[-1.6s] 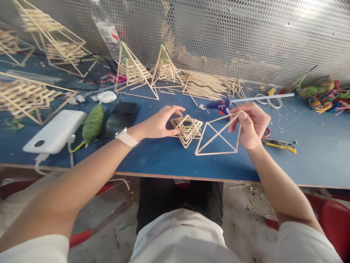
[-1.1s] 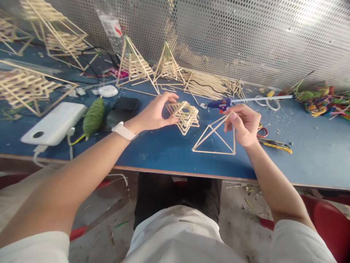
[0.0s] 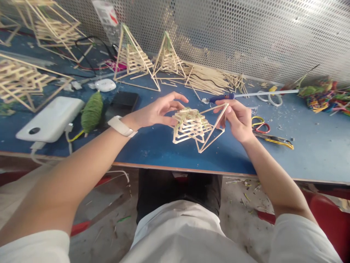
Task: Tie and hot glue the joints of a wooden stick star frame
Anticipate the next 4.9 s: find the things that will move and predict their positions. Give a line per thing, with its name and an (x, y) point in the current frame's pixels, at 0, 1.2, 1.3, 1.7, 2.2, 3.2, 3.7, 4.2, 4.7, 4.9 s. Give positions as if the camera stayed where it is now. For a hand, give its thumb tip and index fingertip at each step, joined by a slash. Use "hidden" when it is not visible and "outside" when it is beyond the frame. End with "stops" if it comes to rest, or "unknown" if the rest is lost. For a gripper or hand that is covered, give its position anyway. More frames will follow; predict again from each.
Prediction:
layered wooden stick star: (190, 125) (193, 131) (193, 131) (189, 121) (188, 110) (192, 121) (184, 99) (186, 100) (189, 102) (190, 104)
open wooden stick pyramid frame: (210, 126) (207, 129) (207, 129) (212, 126) (214, 124) (217, 114) (228, 98) (209, 109) (210, 113) (210, 114)
left hand: (179, 124)/(187, 103) (182, 132)/(192, 107) (182, 132)/(192, 107) (173, 122)/(184, 95) (173, 116)/(176, 87) (184, 126)/(185, 95) (175, 103)/(168, 80) unknown
right hand: (227, 109)/(218, 102) (222, 112)/(213, 104) (223, 112)/(214, 104) (229, 108)/(222, 103) (232, 104)/(224, 99) (253, 97)/(246, 88) (268, 95)/(262, 82) (234, 101)/(232, 94) (229, 112)/(230, 92) (224, 115)/(228, 92)

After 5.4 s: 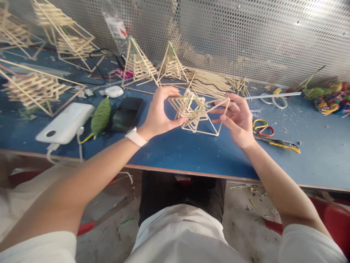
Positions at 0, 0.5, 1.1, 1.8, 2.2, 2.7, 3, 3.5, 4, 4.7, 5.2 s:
layered wooden stick star: (190, 108) (190, 109) (180, 98) (185, 103) (179, 97) (184, 105) (185, 106) (182, 103) (185, 113) (186, 114) (188, 119)
open wooden stick pyramid frame: (210, 118) (208, 115) (204, 109) (204, 111) (201, 112) (205, 116) (206, 118) (205, 116) (205, 118) stops
left hand: (188, 124)/(178, 93) (188, 122)/(179, 94) (181, 113)/(166, 86) (180, 114)/(168, 87) (178, 110)/(162, 84) (174, 112)/(169, 87) (174, 115)/(170, 89) (171, 108)/(167, 85) (175, 117)/(174, 91) (177, 120)/(175, 93) (180, 125)/(178, 96)
right hand: (223, 120)/(226, 95) (217, 117)/(221, 95) (212, 110)/(215, 90) (209, 117)/(214, 83) (210, 116)/(214, 86) (210, 113)/(210, 95) (213, 109)/(211, 96) (215, 107)/(208, 97) (214, 108)/(206, 100) (212, 109)/(204, 99) (213, 108)/(203, 97)

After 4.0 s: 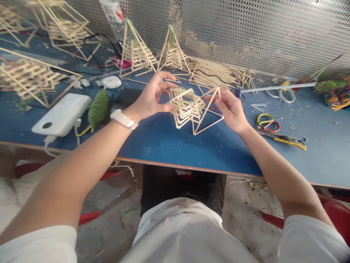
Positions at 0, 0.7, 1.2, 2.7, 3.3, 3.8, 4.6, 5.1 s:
layered wooden stick star: (187, 106) (188, 107) (189, 112) (192, 121) (193, 119) (195, 119) (198, 123) (199, 124)
left hand: (176, 110)/(175, 81) (178, 113)/(176, 83) (181, 119)/(179, 88) (180, 128)/(186, 98) (185, 126)/(189, 97) (189, 124)/(191, 100) (190, 129)/(193, 99) (191, 127)/(194, 99)
right hand: (218, 101)/(209, 91) (216, 101)/(207, 90) (217, 100)/(207, 88) (214, 120)/(201, 99) (209, 119)/(199, 100) (210, 110)/(199, 102) (201, 120)/(199, 104) (203, 114)/(197, 106)

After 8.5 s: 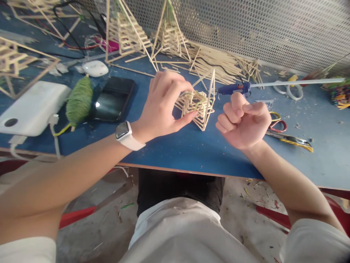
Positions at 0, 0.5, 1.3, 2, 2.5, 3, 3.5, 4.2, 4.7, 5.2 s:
layered wooden stick star: (195, 106) (195, 106) (195, 106) (193, 121) stops
open wooden stick pyramid frame: (206, 99) (206, 99) (203, 96) (201, 113) stops
left hand: (198, 116)/(192, 94) (197, 122)/(207, 123) (204, 149)/(204, 153) (189, 117)/(189, 121) (190, 118)/(188, 121) stops
right hand: (249, 99)/(243, 114) (208, 113)/(212, 126) (198, 118)/(205, 111) (202, 122)/(201, 123) (202, 120)/(200, 120) (202, 121)/(199, 122) (200, 121)/(199, 123) (203, 120)/(204, 124) (202, 123)/(203, 126) (201, 123)/(206, 130)

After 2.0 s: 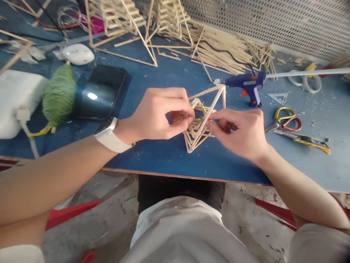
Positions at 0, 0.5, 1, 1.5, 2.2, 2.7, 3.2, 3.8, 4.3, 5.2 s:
right hand: (207, 122)/(206, 123) (208, 120)/(205, 120) (208, 121)/(203, 123) (205, 121)/(203, 123) (209, 121)/(209, 124) (208, 123)/(208, 127) (206, 124)/(211, 131) (208, 122)/(206, 128) (213, 125)/(207, 125) (213, 123)/(208, 122)

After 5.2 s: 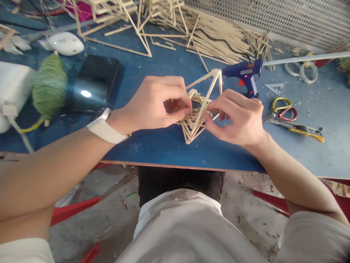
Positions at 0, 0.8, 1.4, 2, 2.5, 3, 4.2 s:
layered wooden stick star: (195, 113) (194, 113) (198, 111) (201, 108) (198, 107) (200, 111) (200, 108)
open wooden stick pyramid frame: (203, 101) (203, 101) (203, 101) (203, 101) (203, 101) (201, 107) (207, 92)
left hand: (192, 109)/(188, 113) (186, 112)/(189, 108) (193, 107)/(190, 108) (194, 116)/(183, 111) (188, 86)/(180, 85) (190, 108)/(190, 99) (185, 94)/(186, 90)
right hand: (210, 112)/(206, 112) (215, 117)/(216, 120) (222, 116)/(225, 123) (223, 118)/(225, 120) (220, 107)/(214, 106) (212, 113)/(215, 112) (227, 79)/(221, 73)

